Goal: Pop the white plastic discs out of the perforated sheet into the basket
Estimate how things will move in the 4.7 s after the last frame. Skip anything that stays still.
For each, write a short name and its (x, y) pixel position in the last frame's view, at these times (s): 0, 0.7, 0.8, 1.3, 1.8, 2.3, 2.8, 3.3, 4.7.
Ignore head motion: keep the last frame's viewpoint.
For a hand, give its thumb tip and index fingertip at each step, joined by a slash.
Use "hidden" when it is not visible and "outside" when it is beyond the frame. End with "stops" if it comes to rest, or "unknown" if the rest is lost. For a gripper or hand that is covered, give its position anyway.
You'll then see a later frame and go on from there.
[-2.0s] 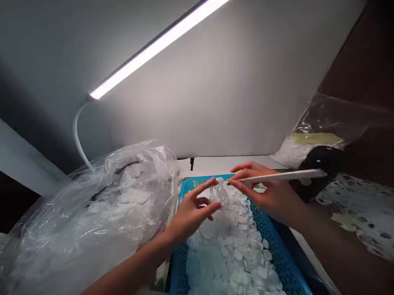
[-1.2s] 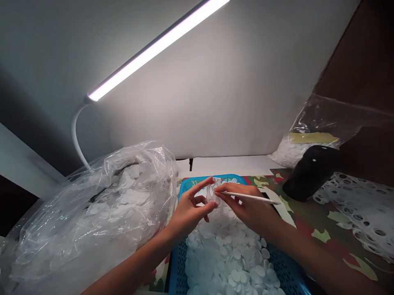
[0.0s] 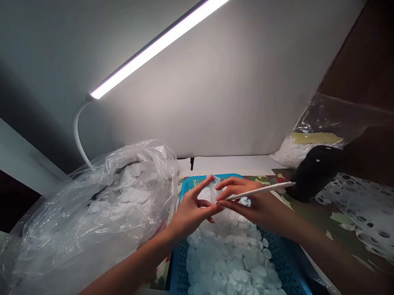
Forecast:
white craft knife: (257, 192) (253, 186) (255, 183) (255, 180) (260, 190) (263, 191) (265, 188) (269, 195) (272, 215)
left hand: (226, 205)/(215, 174) (225, 203)/(217, 176) (225, 203)/(218, 177) (217, 195)/(217, 176) (216, 196)/(217, 178) (211, 198)/(215, 177) (220, 200)/(215, 174) (222, 206)/(218, 176) (223, 209)/(221, 180)
right hand: (223, 201)/(220, 208) (222, 192)/(217, 197) (222, 190)/(218, 196) (224, 191)/(222, 197) (223, 198)/(217, 201) (223, 200)/(217, 201) (224, 196)/(220, 198) (231, 207)/(223, 210) (228, 206)/(215, 205)

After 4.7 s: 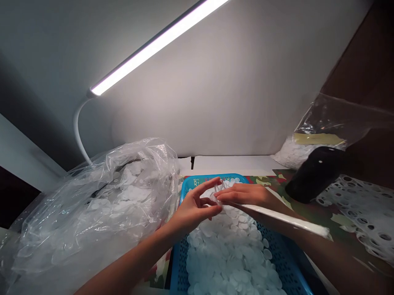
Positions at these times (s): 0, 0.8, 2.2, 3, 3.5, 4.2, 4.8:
white craft knife: (274, 216) (301, 165) (255, 186) (248, 178) (255, 171) (273, 184) (268, 183)
left hand: (224, 209)/(222, 179) (224, 208)/(223, 179) (221, 204)/(220, 175) (209, 203)/(218, 180) (217, 191)/(212, 175) (217, 194)/(217, 183) (220, 196)/(222, 185)
right hand: (229, 206)/(216, 205) (248, 171)/(243, 174) (224, 198)/(223, 206) (224, 192)/(223, 195) (230, 181)/(227, 185) (229, 186)/(224, 187) (228, 188)/(224, 191)

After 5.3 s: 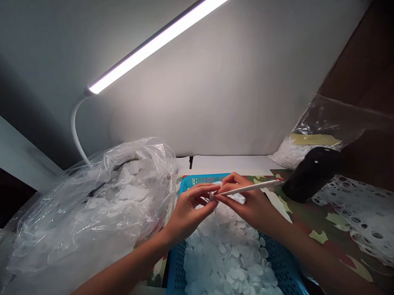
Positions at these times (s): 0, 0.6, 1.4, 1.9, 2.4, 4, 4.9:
white craft knife: (248, 188) (249, 174) (271, 166) (279, 162) (258, 173) outside (298, 289)
perforated white plastic sheet: (214, 197) (224, 207) (226, 201) (228, 200) (229, 208) (209, 232) (219, 238)
left hand: (219, 200)/(222, 187) (217, 199)/(220, 200) (222, 211)/(222, 212) (221, 204)/(218, 206) (226, 213)/(210, 204) (220, 245)/(215, 216) (227, 262)/(222, 220)
right hand: (220, 193)/(217, 200) (222, 188)/(221, 194) (237, 170)/(236, 177) (240, 168)/(237, 172) (231, 180)/(227, 186) (254, 275)/(243, 268) (236, 256)/(224, 253)

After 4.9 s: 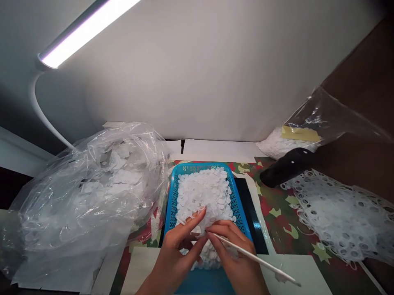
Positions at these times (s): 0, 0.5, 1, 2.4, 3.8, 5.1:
white craft knife: (249, 256) (250, 236) (244, 232) (266, 226) (259, 241) (258, 241)
perforated white plastic sheet: (202, 223) (200, 229) (201, 229) (201, 225) (189, 227) (189, 227)
left hand: (206, 239)/(205, 210) (192, 239)/(198, 233) (204, 244)/(205, 244) (202, 248)/(208, 253) (204, 227)/(205, 227) (204, 227)/(202, 226)
right hand: (213, 235)/(205, 233) (217, 231)/(212, 234) (214, 233)/(212, 244) (235, 218)/(229, 218) (225, 231)/(217, 230) (224, 230)/(216, 230)

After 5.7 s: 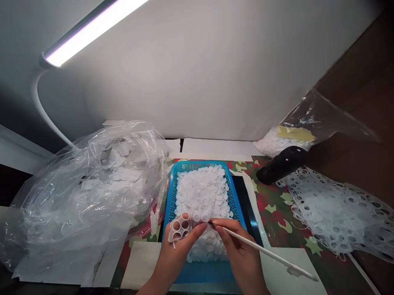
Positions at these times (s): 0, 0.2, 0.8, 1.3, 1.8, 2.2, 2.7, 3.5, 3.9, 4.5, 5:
white craft knife: (259, 247) (259, 257) (254, 258) (250, 256) (251, 255) (259, 247) (270, 245) (233, 268) (250, 268) (271, 250) (263, 245)
perforated white plastic sheet: (189, 223) (190, 224) (189, 224) (192, 225) (192, 221) (191, 221) (190, 223) (190, 224) (192, 223) (189, 222) (177, 219)
left hand: (205, 224)/(199, 228) (205, 225)/(196, 231) (204, 224)/(201, 227) (205, 226)/(203, 219) (206, 223)/(200, 220) (201, 221)/(199, 215) (198, 221)/(197, 219) (197, 220)/(198, 222) (196, 217)/(195, 222) (198, 218)/(182, 216) (189, 219)/(176, 203)
right hand: (219, 228)/(212, 223) (217, 230)/(211, 224) (218, 231)/(211, 223) (220, 228)/(213, 219) (225, 234)/(218, 225) (232, 224)/(225, 214) (226, 223)/(219, 217) (210, 243)/(202, 234) (220, 255)/(212, 251) (228, 230)/(221, 227) (225, 229)/(219, 229)

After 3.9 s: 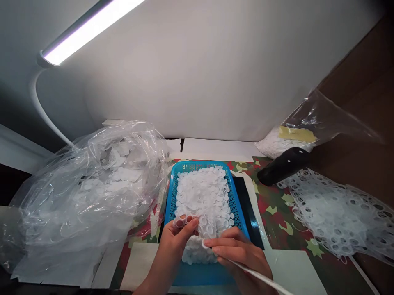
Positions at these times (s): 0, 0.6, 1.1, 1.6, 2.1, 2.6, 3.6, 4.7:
white craft knife: (252, 273) (273, 254) (264, 249) (267, 249) (246, 259) (235, 260) (238, 269) (244, 266)
perforated white plastic sheet: (193, 225) (190, 224) (177, 221) (177, 217) (187, 223) (190, 228) (192, 232) (197, 227)
left hand: (196, 219)/(195, 224) (199, 220)/(183, 218) (189, 220)/(176, 205) (191, 221)/(194, 213) (197, 229)/(200, 214) (201, 237)/(204, 219) (202, 236)/(204, 216) (205, 231)/(206, 214)
right hand: (222, 258)/(213, 254) (229, 233)/(222, 229) (226, 231)/(220, 231) (224, 233)/(218, 232) (207, 237)/(200, 231) (204, 238)/(196, 235) (211, 242)/(202, 234) (217, 236)/(209, 227)

